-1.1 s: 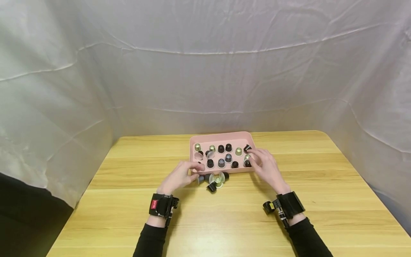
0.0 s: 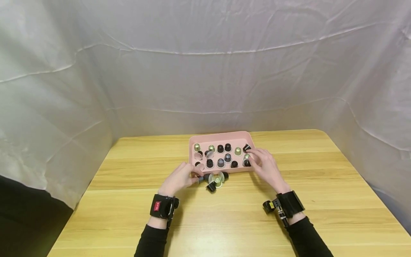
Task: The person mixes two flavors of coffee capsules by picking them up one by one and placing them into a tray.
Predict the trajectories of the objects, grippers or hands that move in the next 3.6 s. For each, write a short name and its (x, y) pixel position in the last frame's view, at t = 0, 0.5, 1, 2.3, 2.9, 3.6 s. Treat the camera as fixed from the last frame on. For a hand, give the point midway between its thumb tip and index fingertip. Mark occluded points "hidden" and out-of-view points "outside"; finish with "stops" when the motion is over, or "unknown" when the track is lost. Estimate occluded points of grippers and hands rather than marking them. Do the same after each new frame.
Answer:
blue-gray coffee capsule: (200, 179) (198, 180) (199, 183) (197, 184) (201, 180) (201, 153)
left hand: (199, 180) (197, 182) (198, 186) (199, 187) (202, 183) (202, 152)

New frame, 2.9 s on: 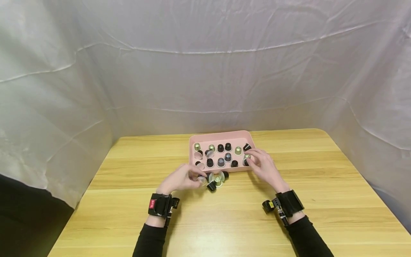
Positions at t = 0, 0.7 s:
blue-gray coffee capsule: (202, 180) (201, 152)
left hand: (202, 183) (202, 152)

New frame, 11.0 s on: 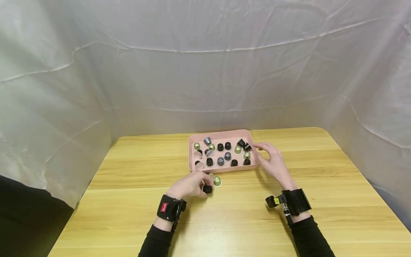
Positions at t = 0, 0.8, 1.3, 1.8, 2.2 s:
black coffee capsule: (207, 189) (201, 172) (194, 159) (195, 155) (198, 153)
left hand: (207, 194) (203, 175) (197, 160) (196, 156) (199, 152)

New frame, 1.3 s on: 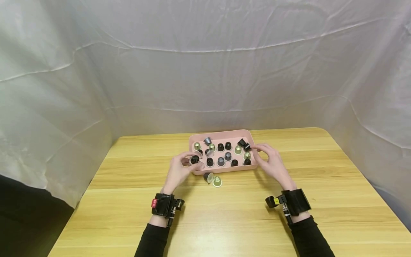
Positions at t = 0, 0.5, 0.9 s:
left hand: (198, 160) (197, 156) (200, 152)

